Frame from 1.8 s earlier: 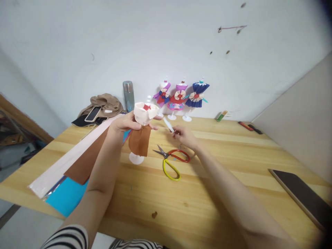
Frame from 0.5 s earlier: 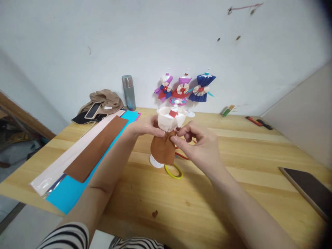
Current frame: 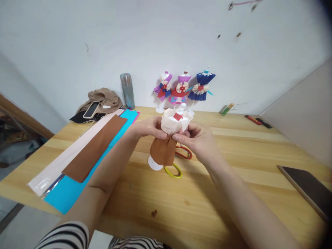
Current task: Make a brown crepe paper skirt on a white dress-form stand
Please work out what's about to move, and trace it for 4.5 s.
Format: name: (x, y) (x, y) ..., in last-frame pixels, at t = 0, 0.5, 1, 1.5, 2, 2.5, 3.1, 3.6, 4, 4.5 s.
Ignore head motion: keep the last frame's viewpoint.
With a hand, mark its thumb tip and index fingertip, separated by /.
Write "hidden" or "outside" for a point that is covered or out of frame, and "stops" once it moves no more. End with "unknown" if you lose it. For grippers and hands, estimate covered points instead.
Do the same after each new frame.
white dress form with brown paper skirt: (167, 140) (165, 137) (173, 132) (183, 134) (185, 129) (194, 131) (220, 139) (205, 115) (193, 110) (191, 106)
left hand: (166, 140)/(176, 134) (163, 135)/(172, 130) (181, 134)/(178, 126) (194, 142)/(180, 126) (184, 125)/(186, 124) (182, 107)/(191, 122) (208, 180)/(218, 185) (210, 152)/(199, 155) (192, 140)/(189, 145) (198, 138)/(188, 142)
right hand: (171, 135)/(183, 138) (177, 133)/(175, 133) (180, 127)/(177, 127) (181, 126)/(183, 124) (190, 121)/(189, 119) (206, 117)/(199, 117) (233, 116)/(216, 124) unknown

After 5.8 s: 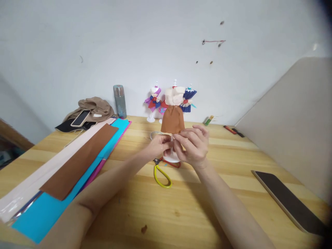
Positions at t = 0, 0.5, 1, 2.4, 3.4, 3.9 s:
white dress form with brown paper skirt: (173, 118) (168, 114) (158, 107) (148, 124) (155, 142) (150, 144)
scissors with red and yellow handles: (161, 165) (161, 165) (161, 165) (159, 174) stops
left hand: (180, 143)/(173, 148) (173, 136)/(166, 139) (163, 125)/(162, 132) (150, 147)/(143, 150) (151, 166)/(147, 162) (144, 151)/(148, 133)
right hand: (176, 138)/(171, 139) (174, 135)/(169, 133) (165, 139)/(165, 145) (164, 179)/(161, 180) (153, 142)/(154, 134) (150, 144)/(150, 134)

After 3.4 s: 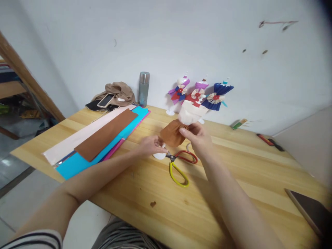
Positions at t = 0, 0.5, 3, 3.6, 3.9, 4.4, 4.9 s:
white dress form with brown paper skirt: (176, 130) (172, 130) (172, 119) (165, 122) (159, 123) (155, 138) (159, 147)
left hand: (168, 152)/(163, 148) (166, 134)/(172, 119) (158, 128)/(166, 119) (169, 130)/(172, 130) (165, 133)/(164, 132) (157, 154)/(163, 149) (160, 170)/(165, 158)
right hand: (177, 128)/(177, 122) (174, 129)/(173, 121) (166, 138)/(164, 135) (169, 136)/(167, 142) (171, 159)/(173, 162) (174, 170)/(169, 161) (181, 168)/(173, 157)

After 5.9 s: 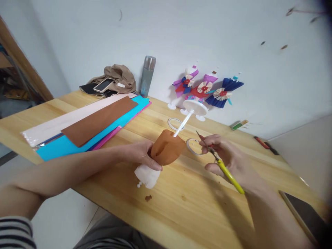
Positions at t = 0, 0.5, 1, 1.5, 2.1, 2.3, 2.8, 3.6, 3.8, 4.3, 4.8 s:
white dress form with brown paper skirt: (165, 150) (165, 143) (159, 134) (156, 132) (160, 138) (160, 140) (162, 146) (161, 149) stops
scissors with red and yellow handles: (216, 157) (213, 160) (212, 152) (192, 152) (198, 147) (198, 145) (194, 152) (194, 155) (192, 155) (193, 155) (195, 153)
left hand: (161, 174)/(162, 165) (160, 162)/(165, 153) (163, 151)/(160, 148) (162, 147)/(158, 146) (159, 154)/(158, 149) (159, 157)/(158, 152) (160, 163)/(160, 157) (159, 165)/(161, 158) stops
right hand: (203, 165)/(201, 147) (198, 168)/(191, 148) (196, 155)/(190, 145) (177, 154)/(180, 153) (180, 150)/(179, 138) (185, 155)/(183, 136) (181, 161)/(182, 153) (181, 165)/(191, 162) (181, 165)/(190, 163) (180, 165)/(190, 163) (183, 160)/(193, 162)

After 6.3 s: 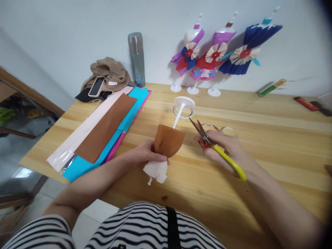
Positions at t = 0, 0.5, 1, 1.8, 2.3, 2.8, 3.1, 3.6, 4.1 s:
white dress form with brown paper skirt: (167, 144) (165, 143) (167, 147) (168, 148) (168, 148) (168, 147) (169, 148) (170, 150) (171, 150)
scissors with red and yellow handles: (211, 143) (208, 142) (204, 150) (206, 153) (206, 154) (209, 151) (206, 152) stops
left hand: (170, 161)/(168, 158) (163, 160)/(167, 159) (160, 162)/(170, 163) (160, 163)/(169, 164) (160, 162)/(170, 164) (160, 162)/(169, 163) (161, 163)/(168, 164) (164, 166)/(167, 166) (164, 166)/(167, 167)
right hand: (201, 150)/(201, 146) (200, 148)/(198, 147) (197, 159)/(195, 151) (195, 163)/(196, 153) (195, 163)/(201, 155) (198, 160)/(202, 153) (196, 161)/(195, 149) (193, 163)/(193, 150) (193, 163)/(205, 157)

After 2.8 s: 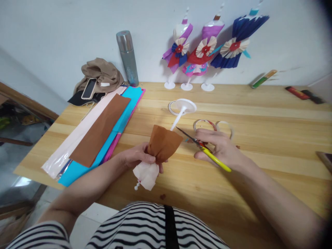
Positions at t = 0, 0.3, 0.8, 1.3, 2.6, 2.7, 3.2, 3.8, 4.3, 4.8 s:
white dress form with brown paper skirt: (162, 146) (163, 147) (165, 149) (165, 149) (168, 128) (168, 128) (167, 129) (167, 130) (167, 130) (166, 122)
scissors with red and yellow handles: (202, 147) (200, 148) (199, 149) (200, 150) (208, 126) (206, 126) (203, 131) (204, 132) (207, 128) (207, 129)
left hand: (154, 161)/(164, 162) (155, 163)/(164, 162) (158, 166)/(162, 165) (159, 165)/(162, 166) (164, 141)/(169, 144) (164, 142)/(168, 144) (162, 144)/(168, 145) (162, 144)/(167, 145) (161, 144)/(166, 145) (169, 141)/(165, 137)
right hand: (191, 157)/(196, 150) (190, 158)/(190, 146) (187, 160)/(188, 147) (187, 160)/(199, 153) (192, 134)/(191, 122) (191, 134)/(192, 123) (189, 137)/(194, 132) (191, 140)/(199, 136) (193, 135)/(199, 132) unknown

